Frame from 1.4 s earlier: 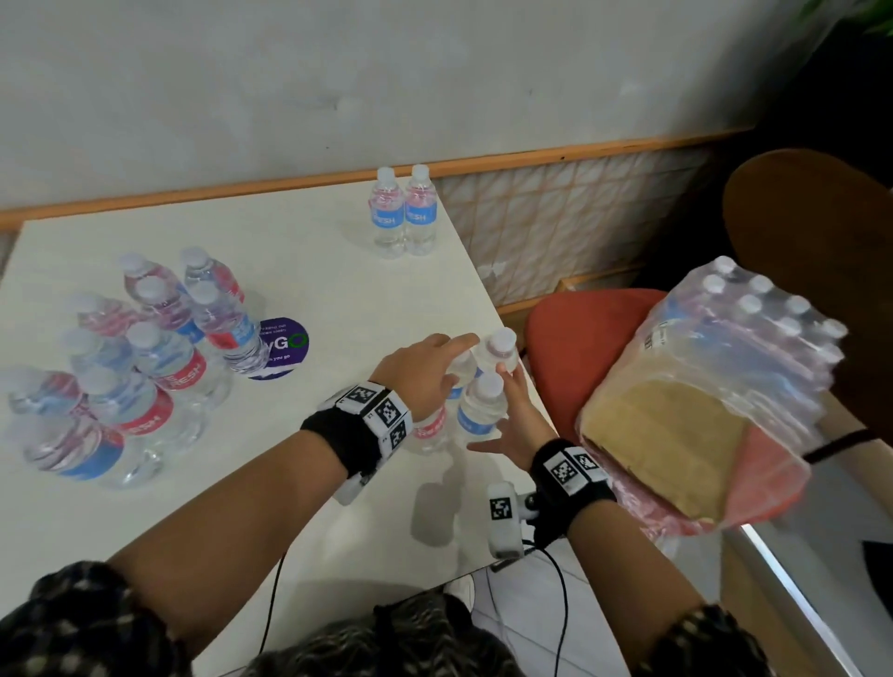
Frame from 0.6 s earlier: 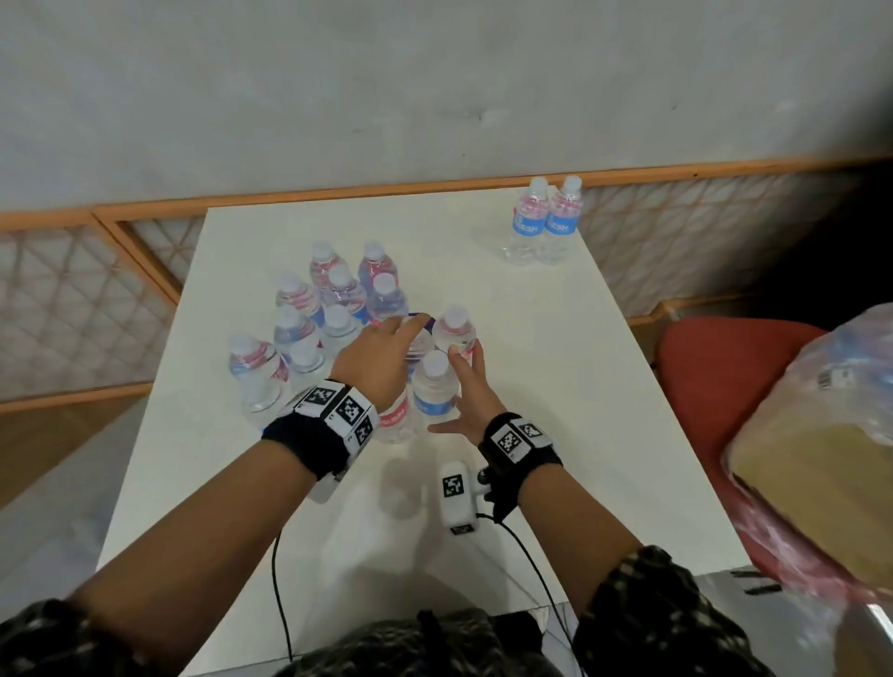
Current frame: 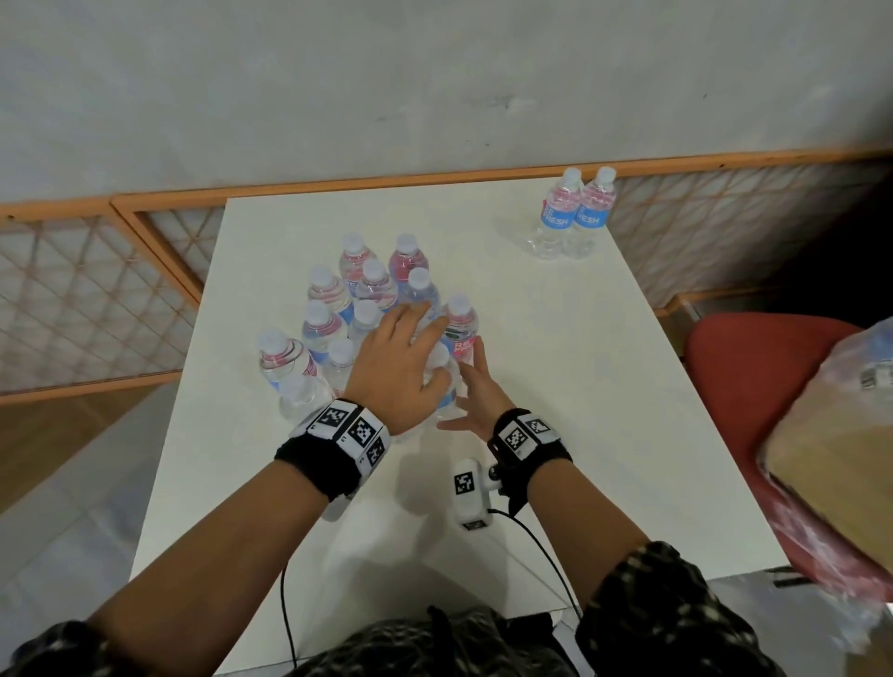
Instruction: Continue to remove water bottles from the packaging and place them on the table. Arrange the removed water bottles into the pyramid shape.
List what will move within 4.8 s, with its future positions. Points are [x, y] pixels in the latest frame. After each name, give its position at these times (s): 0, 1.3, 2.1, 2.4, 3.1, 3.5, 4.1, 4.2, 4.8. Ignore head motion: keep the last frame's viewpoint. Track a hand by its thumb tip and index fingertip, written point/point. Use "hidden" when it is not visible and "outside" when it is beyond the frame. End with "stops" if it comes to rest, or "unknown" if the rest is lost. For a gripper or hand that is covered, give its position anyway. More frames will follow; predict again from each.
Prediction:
small water bottle with pink and blue label: hidden hidden hidden outside outside outside [867, 428] [825, 410] hidden
small water bottle with pink and blue label: hidden hidden hidden hidden hidden outside outside [868, 465] [702, 422]
clear plastic bottle packaging with cardboard base: [844, 447] [844, 447] outside outside stops
left hand: [440, 367]/[442, 322] outside outside outside outside outside outside/[863, 391] [877, 385]/[832, 374] [762, 372]/[713, 346]
right hand: [449, 353]/[475, 332] [885, 467]/[868, 456] outside outside outside outside [892, 465]/outside [853, 465]/[885, 450] [695, 434]/[703, 394]

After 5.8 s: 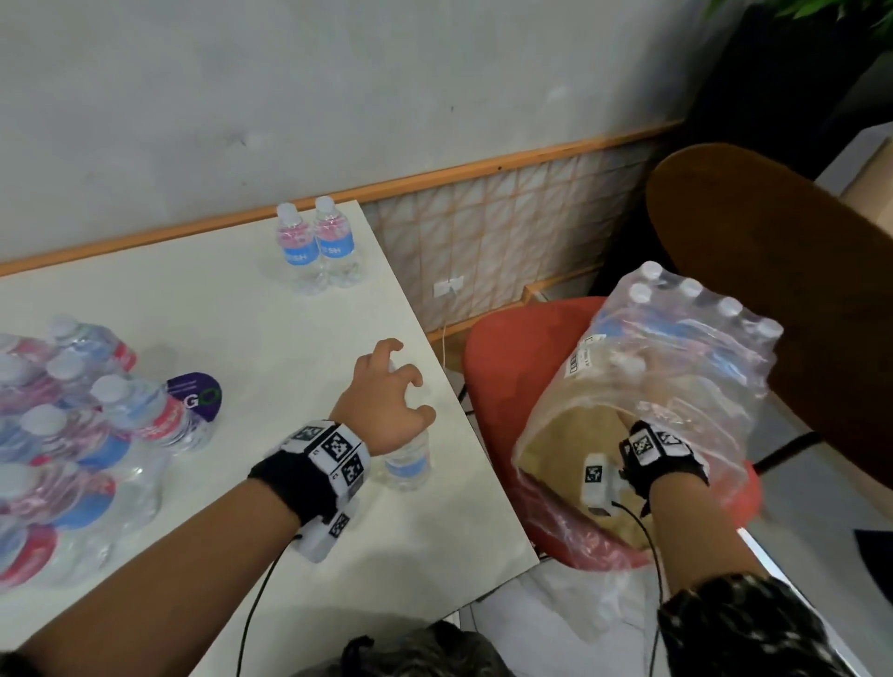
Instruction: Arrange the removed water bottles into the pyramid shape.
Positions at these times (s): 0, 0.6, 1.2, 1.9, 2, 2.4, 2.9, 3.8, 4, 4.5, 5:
small water bottle with pink and blue label: hidden hidden hidden [386, 384] [386, 387] [377, 385] [367, 400] [180, 414] [140, 387] [140, 387] [182, 375]
small water bottle with pink and blue label: [407, 458] [393, 489] [373, 479] [376, 477] [375, 477] [363, 481] [341, 492] hidden hidden hidden hidden
small water bottle with pink and blue label: [624, 384] [474, 468] [406, 430] [411, 418] [410, 419] [404, 423] [394, 432] [192, 448] [153, 455] [114, 458] [102, 448]
small water bottle with pink and blue label: [632, 310] [632, 310] [632, 310] [637, 329] [633, 350] [540, 449] [381, 504] [200, 505] [165, 515] [109, 528] [103, 518]
left hand: [430, 408]/[422, 386] [435, 476]/[433, 368] [428, 425]/[428, 398] [429, 426]/[430, 392] [428, 426]/[429, 392] [430, 422]/[425, 396] [428, 417]/[424, 403] [238, 435]/[230, 417] [197, 444]/[196, 420] [185, 462]/[191, 403] [180, 475]/[189, 412]
right hand: [621, 422]/[631, 423] [474, 443]/[486, 429] [545, 443]/[540, 454] [638, 337]/[635, 339] [625, 344]/[630, 329] [544, 434]/[552, 424] [386, 498]/[424, 425] [214, 545]/[252, 421] [194, 554]/[244, 422] [279, 415]/[247, 372] [244, 424]/[232, 374]

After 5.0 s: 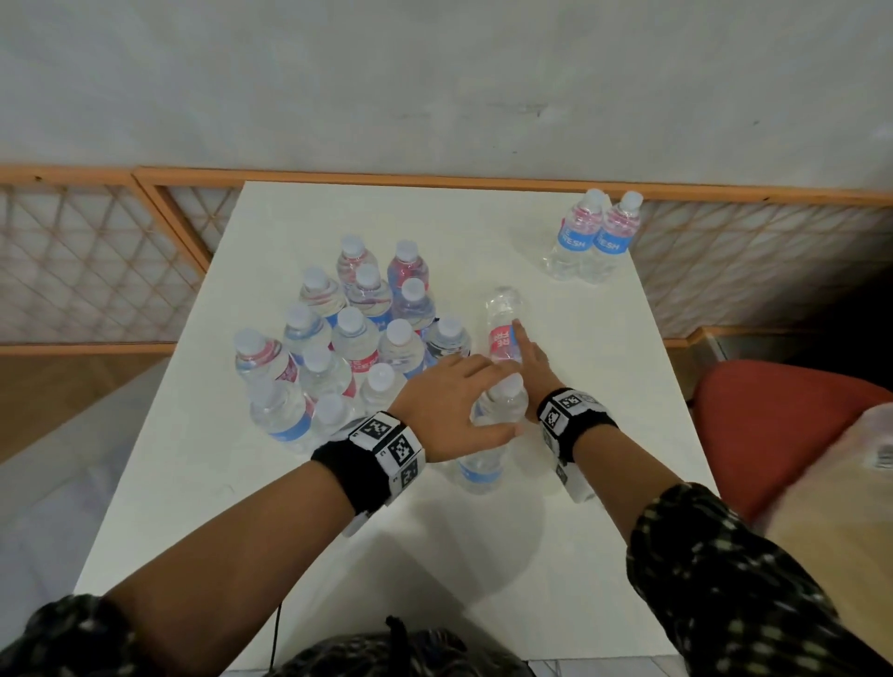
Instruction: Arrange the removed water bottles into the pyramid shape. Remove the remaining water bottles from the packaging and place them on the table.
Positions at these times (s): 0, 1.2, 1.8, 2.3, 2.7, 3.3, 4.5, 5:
small water bottle with pink and blue label: [502, 329] [515, 363] [485, 356] [485, 356] [485, 356] [463, 311] [465, 310] hidden
small water bottle with pink and blue label: [505, 387] [499, 398] [450, 388] [414, 371] [417, 373] [417, 373] [417, 373] hidden
small water bottle with pink and blue label: [486, 447] [484, 458] [419, 440] [385, 426] [393, 428] [393, 428] [393, 428] hidden
left hand: [518, 427]/[517, 368] [327, 305]/[314, 273] [297, 308]/[297, 297] [288, 320]/[272, 294] [440, 371]/[423, 296] [445, 404]/[440, 321] [615, 468]/[612, 419] outside
right hand: [499, 385]/[499, 335] [485, 492]/[532, 379] [403, 482]/[470, 379] [385, 457]/[443, 361] [469, 404]/[520, 366] [425, 359]/[470, 311] [629, 477]/[621, 458] outside

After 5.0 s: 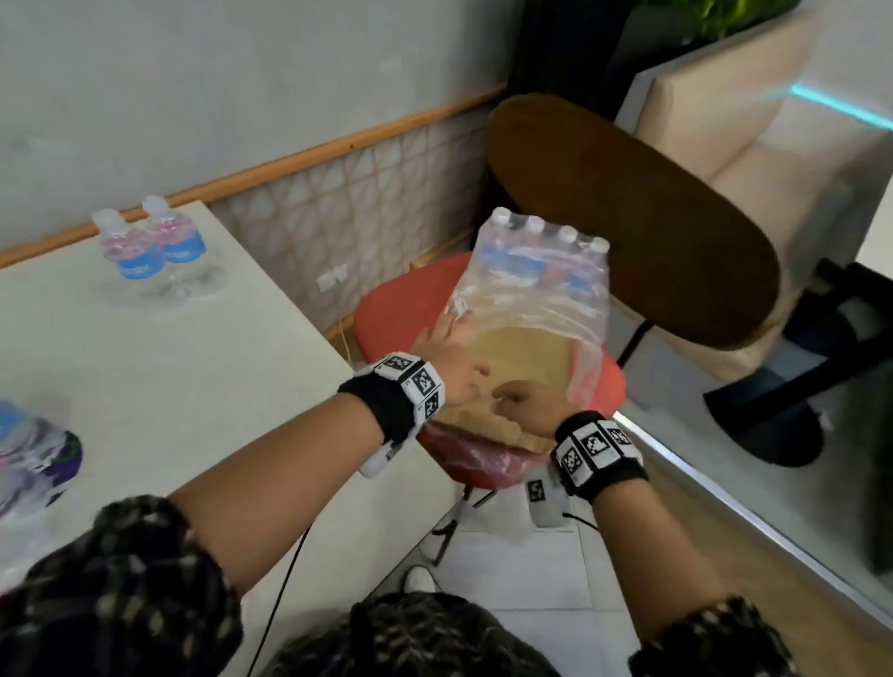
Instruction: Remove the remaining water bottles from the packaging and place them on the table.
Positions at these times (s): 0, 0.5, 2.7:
small water bottle with pink and blue label: [529, 247] [529, 247] [486, 368]
small water bottle with pink and blue label: [561, 257] [568, 247] [551, 317]
left hand: [478, 391]/[490, 373] [495, 320]/[507, 285] [518, 360]/[486, 344]
right hand: [493, 407]/[494, 395] [546, 356]/[542, 340] [539, 325]/[535, 331]

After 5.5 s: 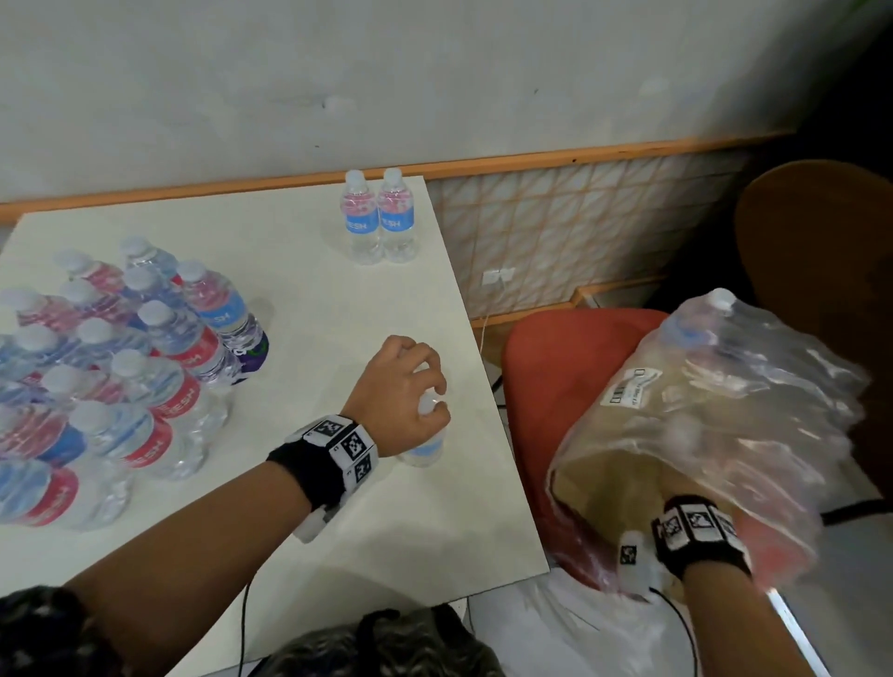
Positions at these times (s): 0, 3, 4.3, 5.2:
small water bottle with pink and blue label: [421, 377] [403, 374] [350, 370] [160, 367]
small water bottle with pink and blue label: [424, 430] [320, 466] [254, 469] [157, 456]
small water bottle with pink and blue label: [691, 449] [385, 436] [328, 425] [203, 393]
small water bottle with pink and blue label: [698, 324] [621, 449] [386, 382] [263, 344]
clear plastic bottle packaging with cardboard base: [705, 440] [687, 442] [554, 459] [554, 459]
left hand: [445, 407]/[441, 403] [419, 432]/[430, 410] [355, 383]/[355, 344] [120, 386]/[137, 334]
right hand: [654, 480]/[662, 460] [613, 436]/[620, 452] [336, 451]/[395, 355] [210, 499]/[274, 370]

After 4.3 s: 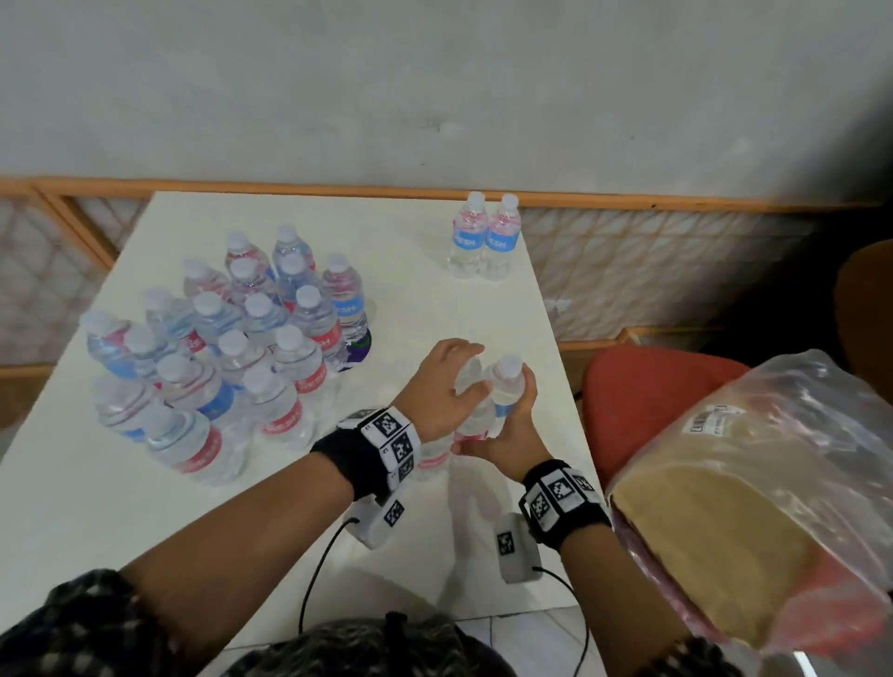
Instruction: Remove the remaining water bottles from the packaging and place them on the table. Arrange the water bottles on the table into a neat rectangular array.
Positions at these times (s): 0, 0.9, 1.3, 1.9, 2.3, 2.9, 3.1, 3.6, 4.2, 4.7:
small water bottle with pink and blue label: [469, 373] [303, 346] stops
small water bottle with pink and blue label: [434, 447] [334, 424] [264, 420] [232, 441] stops
small water bottle with pink and blue label: [474, 419] [360, 374] [301, 375] [275, 379] stops
small water bottle with pink and blue label: [504, 388] [395, 338] [388, 342] [388, 342] [388, 338] [339, 364] [341, 355] [330, 323] [416, 338] [451, 314]
left hand: [488, 385]/[483, 349] [305, 358]/[299, 314] [278, 375]/[284, 321] [297, 395]/[294, 329] [278, 393]/[296, 332] [288, 396]/[281, 325] [295, 391]/[280, 311] [308, 384]/[303, 315] [416, 359]/[405, 297] [451, 331]/[450, 289]
right hand: [453, 446]/[510, 364] [335, 474]/[394, 364] [268, 473]/[352, 365] [291, 463]/[310, 390] [383, 382]/[415, 322] [331, 398]/[354, 342] [330, 389]/[365, 348] [328, 341]/[365, 292] [433, 341]/[427, 304] [453, 328]/[454, 292]

